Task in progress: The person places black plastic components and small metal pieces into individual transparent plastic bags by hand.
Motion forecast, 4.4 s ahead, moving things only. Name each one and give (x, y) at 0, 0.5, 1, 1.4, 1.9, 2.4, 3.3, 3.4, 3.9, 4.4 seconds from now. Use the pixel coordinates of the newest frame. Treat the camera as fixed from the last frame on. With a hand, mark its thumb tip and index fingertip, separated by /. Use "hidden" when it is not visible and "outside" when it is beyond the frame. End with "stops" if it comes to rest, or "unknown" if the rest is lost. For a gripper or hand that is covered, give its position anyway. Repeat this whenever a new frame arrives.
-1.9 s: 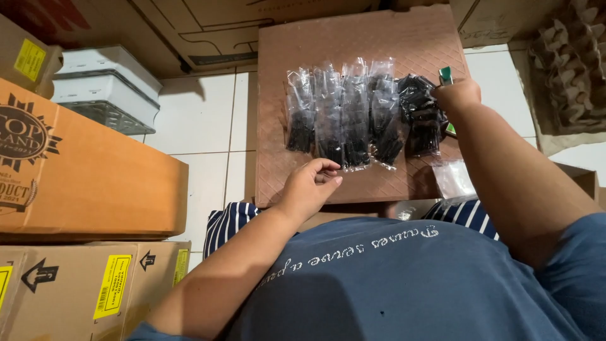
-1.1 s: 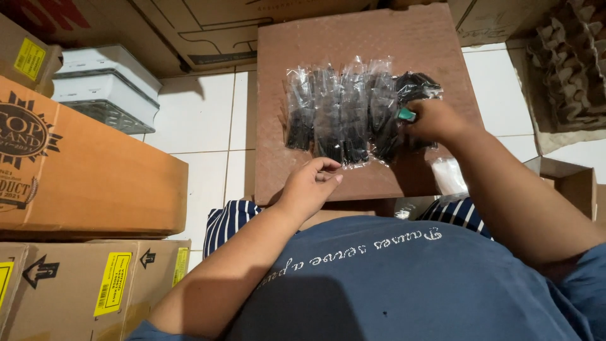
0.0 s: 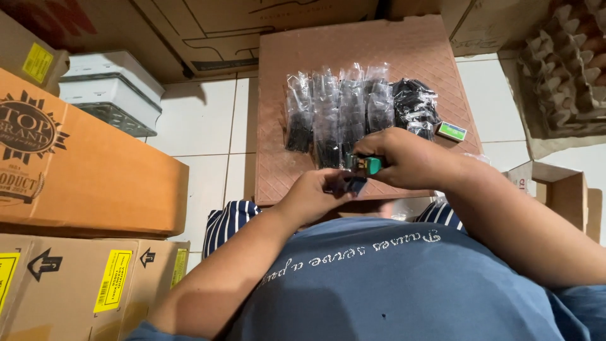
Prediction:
small green stapler: (365, 165) (365, 156) (370, 151) (370, 153) (375, 148) (365, 163) (371, 151) stops
clear bag of black parts: (345, 182) (335, 168) (339, 171) (338, 174) (341, 176) (340, 179) (342, 183) (343, 183) stops
left hand: (353, 200)/(352, 175) (344, 178)/(339, 161) (337, 167)/(338, 154) (336, 162)/(338, 153) (331, 158)/(340, 155) (337, 152)/(342, 158) (339, 157)/(343, 154) (341, 158)/(345, 154) (340, 162)/(337, 152) (342, 164)/(342, 155)
right hand: (362, 176)/(370, 172) (346, 181)/(346, 161) (346, 174)/(346, 159) (343, 176)/(345, 160) (343, 156)/(353, 153) (345, 161)/(348, 159) (350, 160)/(352, 156) (351, 160)/(351, 158) (343, 158)/(348, 161) (345, 158)/(347, 156)

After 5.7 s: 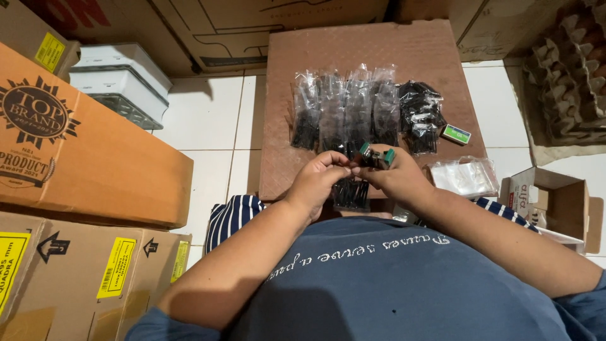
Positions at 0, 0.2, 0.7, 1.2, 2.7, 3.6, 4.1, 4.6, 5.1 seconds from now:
small green stapler: (377, 155) (377, 156) (380, 153) (374, 159) (383, 150) (365, 157) (362, 171) stops
clear bag of black parts: (351, 190) (352, 190) (353, 191) (353, 192) (354, 176) (340, 169) (337, 169) (340, 173) (343, 173)
left hand: (353, 171)/(351, 161) (351, 172)/(350, 161) (352, 168)/(348, 162) (346, 168)/(347, 159) (348, 163)/(351, 162) (341, 159)/(343, 157) (346, 165)/(344, 161) (358, 184)/(350, 156) (360, 183)/(354, 165)
right hand: (349, 172)/(351, 166) (351, 171)/(352, 166) (354, 170)/(357, 164) (356, 171)/(358, 165) (358, 172)/(359, 162) (362, 170)/(363, 150) (354, 193)/(362, 163) (358, 189)/(365, 168) (356, 187)/(366, 170)

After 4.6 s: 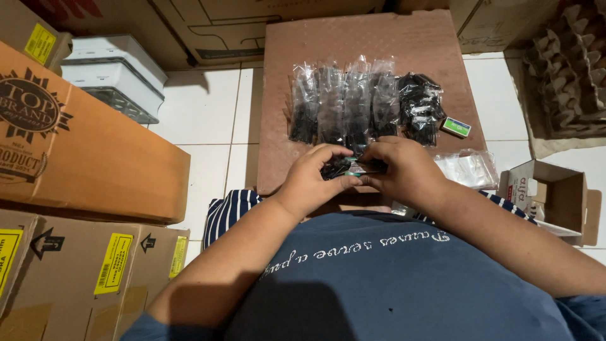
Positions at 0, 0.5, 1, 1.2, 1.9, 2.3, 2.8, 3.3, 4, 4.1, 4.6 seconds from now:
small green stapler: (363, 168) (364, 167) (365, 168) (366, 161) (371, 165) (428, 102) (439, 79) (391, 94) (350, 138) (346, 146) (372, 142)
clear bag of black parts: (338, 167) (341, 167) (342, 168) (338, 167) (345, 176) (398, 113) (415, 92) hidden hidden hidden hidden
clear bag of black parts: hidden hidden hidden hidden hidden (363, 139) (363, 139) (363, 139) (353, 150) (339, 160) (339, 169)
left hand: (357, 178)/(349, 150) (359, 178)/(352, 158) (360, 178)/(352, 161) (353, 182)/(350, 151) (354, 188)/(351, 166) (341, 173)/(337, 156) (336, 180)/(336, 170) (336, 181)/(336, 172) (333, 180)/(333, 169) (332, 178)/(329, 161) (348, 185)/(349, 178)
right hand: (357, 183)/(364, 162) (355, 182)/(365, 164) (358, 180)/(364, 164) (363, 178)/(368, 154) (364, 186)/(363, 176) (404, 126)/(408, 120) (420, 96)/(426, 90) (385, 104)/(389, 93) (346, 149)/(352, 143) (345, 153)/(348, 148) (356, 162)/(356, 156)

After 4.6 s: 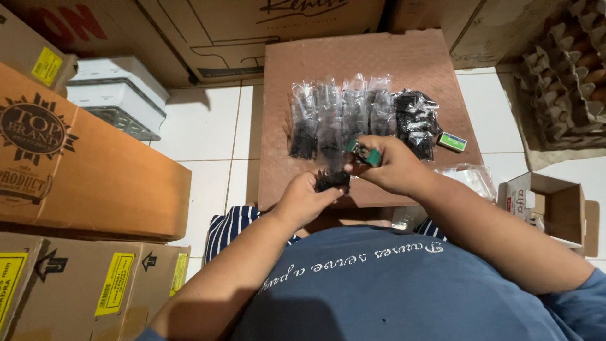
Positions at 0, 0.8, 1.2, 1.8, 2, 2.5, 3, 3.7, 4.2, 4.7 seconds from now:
small green stapler: (365, 152) (363, 158) (375, 147) (377, 147) (376, 148) (365, 164) (361, 167) (361, 170) (372, 153) (366, 157)
clear bag of black parts: (331, 178) (333, 166) (342, 172) (346, 178) (347, 181) (346, 185) (346, 187) (343, 188) (341, 187) (346, 194)
left hand: (343, 193)/(343, 187) (338, 175)/(329, 150) (342, 179)/(341, 162) (333, 157)/(342, 155) (333, 156)/(341, 155) (337, 160)/(343, 158) (338, 162)/(342, 155) (336, 159)/(339, 157) (331, 159)/(336, 160) (342, 170)/(343, 165)
right hand: (349, 172)/(350, 166) (349, 183)/(348, 169) (346, 164)/(351, 148) (348, 162)/(352, 156) (352, 158)/(355, 153) (354, 160)/(353, 161) (351, 164)/(349, 162) (345, 168)/(345, 169) (345, 165)/(348, 159) (341, 163)/(347, 168)

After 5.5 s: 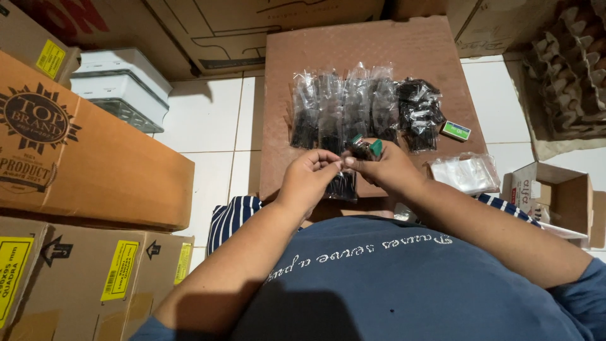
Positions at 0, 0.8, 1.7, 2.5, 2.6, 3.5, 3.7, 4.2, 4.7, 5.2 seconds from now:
small green stapler: (366, 149) (370, 150) (366, 153) (367, 149) (362, 151) (351, 174) (352, 176) (353, 173) (354, 173) (368, 151)
clear bag of black parts: (342, 183) (348, 188) (338, 189) (338, 178) (339, 177) (328, 172) (330, 175) (333, 171) stops
left hand: (339, 165)/(340, 156) (342, 166)/(343, 159) (334, 167)/(341, 159) (337, 162)/(338, 160) (334, 163)/(337, 160) (338, 170)/(337, 163) (340, 172)/(340, 162) (345, 182)/(344, 162) (348, 182)/(344, 164) (338, 183)/(338, 161)
right hand: (345, 162)/(350, 162) (344, 165)/(350, 161) (345, 170)/(352, 169) (347, 163)/(347, 152) (351, 168)/(350, 154) (354, 181)/(353, 164) (354, 183)/(353, 168) (354, 180)/(355, 167) (354, 180)/(358, 170) (359, 180)/(360, 145)

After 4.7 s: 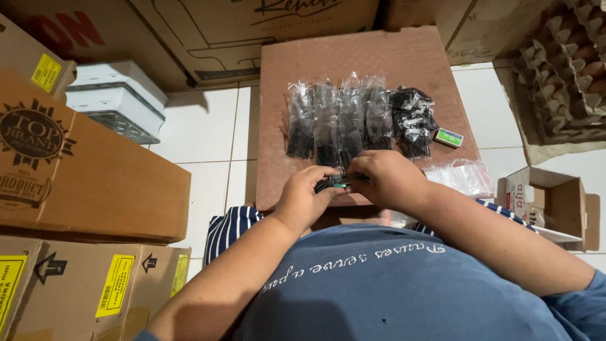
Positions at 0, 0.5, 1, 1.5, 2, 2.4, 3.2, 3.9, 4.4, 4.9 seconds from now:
small green stapler: (348, 180) (362, 158) (359, 163) (444, 74) (421, 85) (368, 140) (378, 130) (377, 148) stops
clear bag of black parts: (328, 183) (328, 180) (339, 176) (407, 90) (397, 91) stops
clear bag of black parts: (350, 137) (350, 137) (350, 137) (350, 137) (350, 137) (354, 146) (335, 150) (338, 166) (331, 168) (330, 172)
left hand: (343, 190)/(338, 172) (333, 191)/(332, 169) (334, 195)/(334, 176) (329, 188)/(329, 176) (330, 191)/(328, 179) (333, 193)/(333, 182) (352, 192)/(334, 151) (341, 170)/(342, 158) (324, 155)/(337, 152) (340, 164)/(341, 154)
right hand: (349, 187)/(353, 177) (354, 187)/(354, 153) (366, 181)/(356, 176) (417, 87)/(425, 90) (406, 99)/(412, 103) (367, 150)/(371, 145) (360, 153)/(362, 144) (347, 166)/(356, 160) (345, 162)/(355, 163) (342, 159)/(353, 158)

